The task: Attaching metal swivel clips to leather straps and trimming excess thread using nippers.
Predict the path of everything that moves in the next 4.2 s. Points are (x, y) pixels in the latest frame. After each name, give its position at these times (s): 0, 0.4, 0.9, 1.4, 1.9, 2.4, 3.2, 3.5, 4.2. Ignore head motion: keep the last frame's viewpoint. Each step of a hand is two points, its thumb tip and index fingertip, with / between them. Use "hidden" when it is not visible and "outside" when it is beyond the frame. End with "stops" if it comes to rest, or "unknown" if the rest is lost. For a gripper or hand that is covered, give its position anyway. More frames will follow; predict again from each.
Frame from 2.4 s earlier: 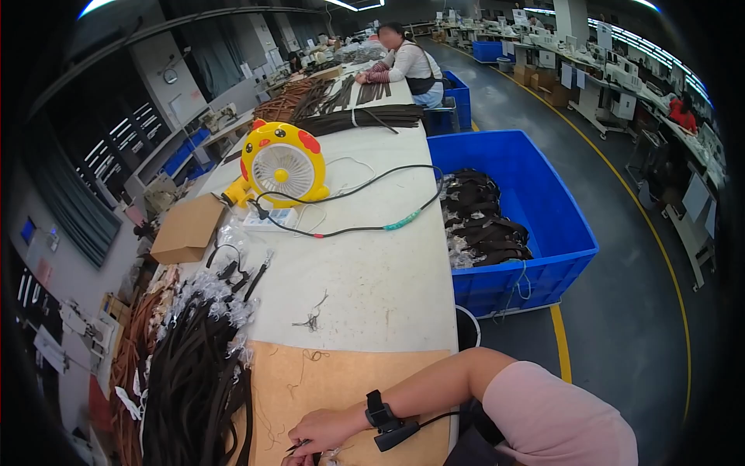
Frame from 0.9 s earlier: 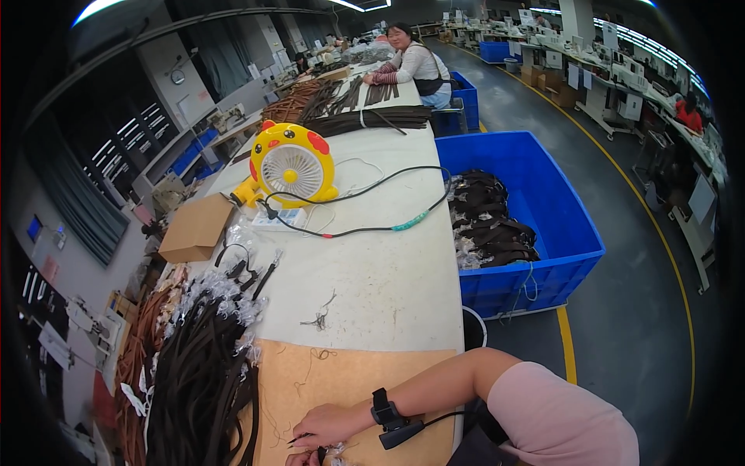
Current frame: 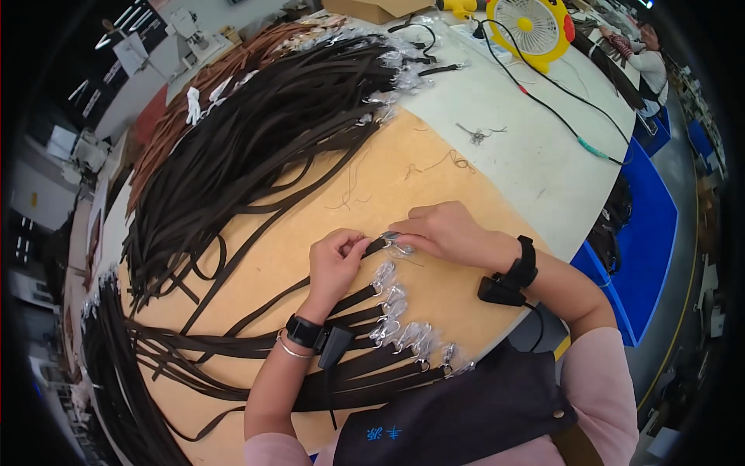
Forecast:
metal thread nippers: (393, 235) (383, 243) (382, 242) (384, 244) (413, 179) (356, 212) (374, 188) (373, 168) (363, 221)
dark leather strap with swivel clip: hidden hidden hidden hidden hidden (316, 185) (312, 253) (280, 266) (257, 273)
left hand: (368, 242)/(363, 242) (369, 241)/(365, 243) (367, 239)/(364, 240) (369, 239)/(364, 242) (373, 204)/(373, 191) (316, 217)/(305, 198) (305, 255)/(308, 249) (270, 262)/(274, 265) (255, 281)/(253, 271)
right hand: (397, 244)/(390, 230) (394, 251)/(387, 236) (390, 251)/(393, 242) (391, 251)/(383, 239) (401, 178)/(402, 178) (334, 193)/(337, 211) (385, 194)/(373, 181) (382, 183)/(369, 163) (375, 217)/(358, 212)

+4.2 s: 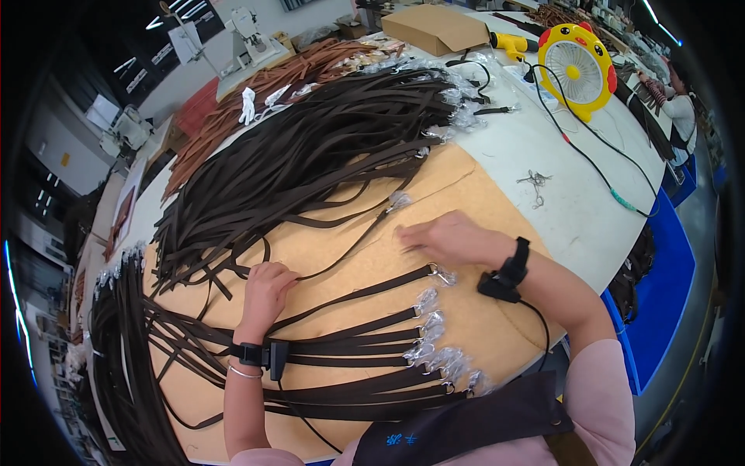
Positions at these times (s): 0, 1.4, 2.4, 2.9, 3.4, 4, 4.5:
metal thread nippers: (412, 247) (419, 243) (428, 230) (424, 249) stops
dark leather strap with swivel clip: (300, 278) (319, 262) (321, 262) stops
left hand: (296, 286)/(297, 276) (407, 255)/(404, 245) (405, 246)/(406, 247) (407, 243)/(406, 247) (408, 244)/(407, 248) (408, 245)/(408, 251) (403, 249)/(404, 253)
right hand: (425, 245)/(409, 238) (414, 259)/(417, 247) (434, 239)/(431, 222) (434, 257)/(432, 246) (433, 258)/(436, 250) (432, 258)/(426, 248) (430, 256)/(426, 247)

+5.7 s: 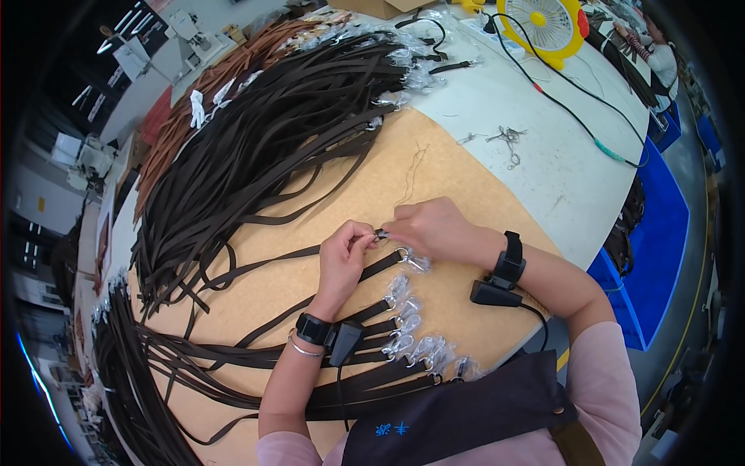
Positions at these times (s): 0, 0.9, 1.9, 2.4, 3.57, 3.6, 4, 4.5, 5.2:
metal thread nippers: (384, 234) (390, 248) (397, 209) (388, 214) (389, 211) (389, 211) (388, 210) (388, 210) (424, 176)
dark leather strap with swivel clip: (291, 254) (281, 253) (290, 284) (290, 297) stops
left hand: (369, 235)/(372, 237) (351, 231)/(347, 223) (380, 235)/(370, 228) (375, 218)/(389, 222) stops
right hand: (395, 240)/(401, 235) (418, 252)/(400, 245) (402, 222)/(398, 203) (399, 227)/(391, 204) (398, 224)/(394, 207) (398, 223)/(393, 206) (399, 219)/(394, 203) (397, 222)/(396, 206) (411, 186)/(408, 175)

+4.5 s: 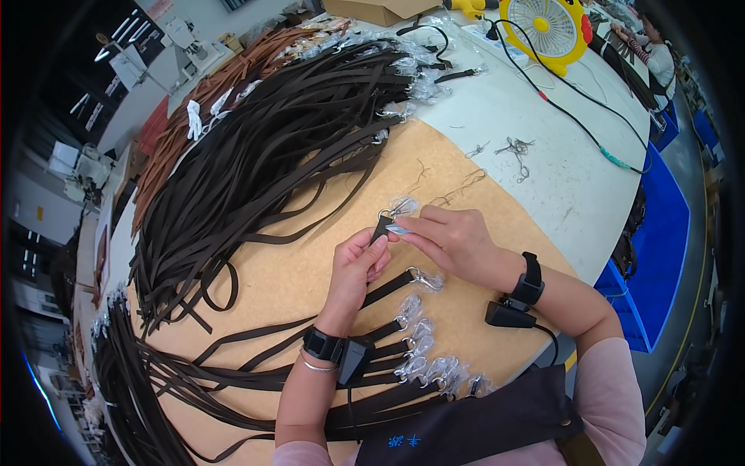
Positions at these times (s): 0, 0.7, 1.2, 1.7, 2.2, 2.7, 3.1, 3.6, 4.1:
metal thread nippers: (397, 230) (434, 193) (420, 220) (432, 232) (433, 217) (420, 255) (416, 257) (418, 257) (457, 187)
dark leather strap with swivel clip: (300, 322) (297, 322) (287, 277) (295, 281) (300, 275) (302, 275) (301, 273) (300, 274) (285, 284)
left hand: (384, 236)/(397, 238) (383, 236)/(395, 239) (391, 259)/(396, 239) (412, 262)/(406, 250) (407, 250)/(404, 251) (404, 248)/(401, 251) (403, 249)/(400, 251) (401, 248)/(399, 250) (377, 252)/(365, 210)
right hand: (407, 242)/(405, 224) (421, 203)/(417, 192) (417, 221)/(405, 211) (424, 247)/(425, 234) (422, 225)/(422, 219) (428, 265)/(428, 251) (429, 264)/(431, 253) (424, 265)/(425, 255) (443, 201)/(445, 184)

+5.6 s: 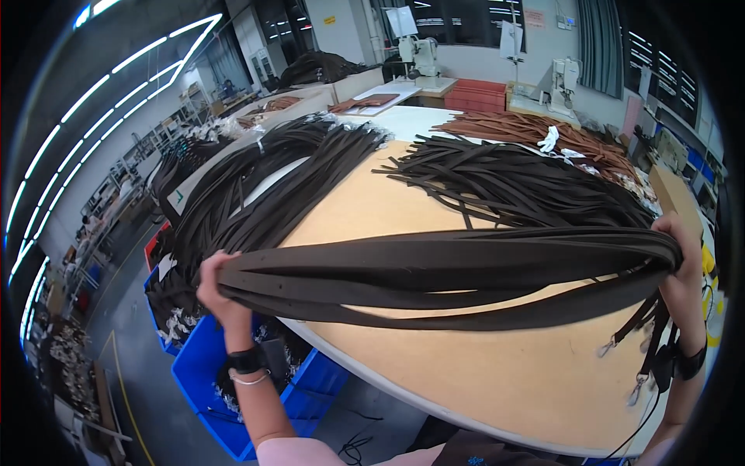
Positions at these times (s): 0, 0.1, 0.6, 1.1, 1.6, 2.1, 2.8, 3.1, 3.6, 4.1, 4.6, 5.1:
metal thread nippers: hidden hidden hidden hidden hidden hidden (637, 322) (649, 329) (655, 329) (665, 320) (626, 362) (629, 349)
bundle of dark leather straps with clips: (448, 270) (403, 282) (270, 135) (286, 158) stops
dark leather strap with swivel clip: hidden hidden hidden hidden hidden hidden (571, 255) (598, 261) (581, 282) (601, 281) (567, 345) (571, 349)
small bunch of dark straps with clips: hidden hidden hidden hidden hidden hidden (544, 251) (579, 255) (559, 267) (574, 267) stops
left hand: (240, 262)/(231, 259) (193, 277)/(184, 280) (205, 207)/(196, 203) (255, 236)/(239, 229) (393, 219)/(393, 201) (557, 256)/(577, 238) (598, 278)/(612, 251) (626, 272)/(634, 264) (603, 315)/(620, 291) (621, 314)/(637, 305) (533, 345)/(546, 334) (608, 362)/(615, 352)
right hand: (648, 259)/(659, 241) (599, 256)/(607, 237) (363, 71)/(357, 35) (587, 270)/(588, 251) (625, 353)/(634, 337) (630, 372)/(641, 355) (637, 329)/(636, 329) (651, 331)/(646, 332) (659, 326)/(655, 327) (662, 321)/(658, 317) (621, 371)/(624, 361) (630, 355)/(624, 354)

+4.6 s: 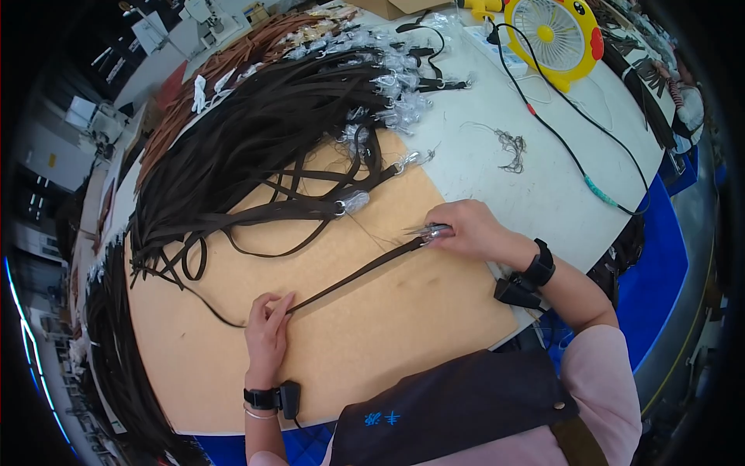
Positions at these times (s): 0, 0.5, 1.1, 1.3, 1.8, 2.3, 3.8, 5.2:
metal thread nippers: (433, 230) (413, 223) (413, 241) (412, 240) (408, 245) (411, 244) (403, 245) (425, 237)
dark leather strap with swivel clip: (312, 299) (305, 315) (303, 307) (305, 303) (304, 305) (288, 309) (296, 304) (290, 304)
left hand: (290, 319)/(291, 298) (393, 264)/(391, 245) (391, 250)/(390, 245) (391, 244)/(391, 242) (388, 244)/(387, 243) (353, 242)/(351, 235) (384, 248)/(383, 247) (371, 270)/(365, 259)
right hand: (433, 246)/(430, 230) (420, 232)/(416, 230) (424, 255)/(425, 235) (424, 255)/(420, 231) (422, 257)/(419, 241) (421, 252)/(423, 242) (414, 256)/(410, 240) (421, 249)/(423, 235)

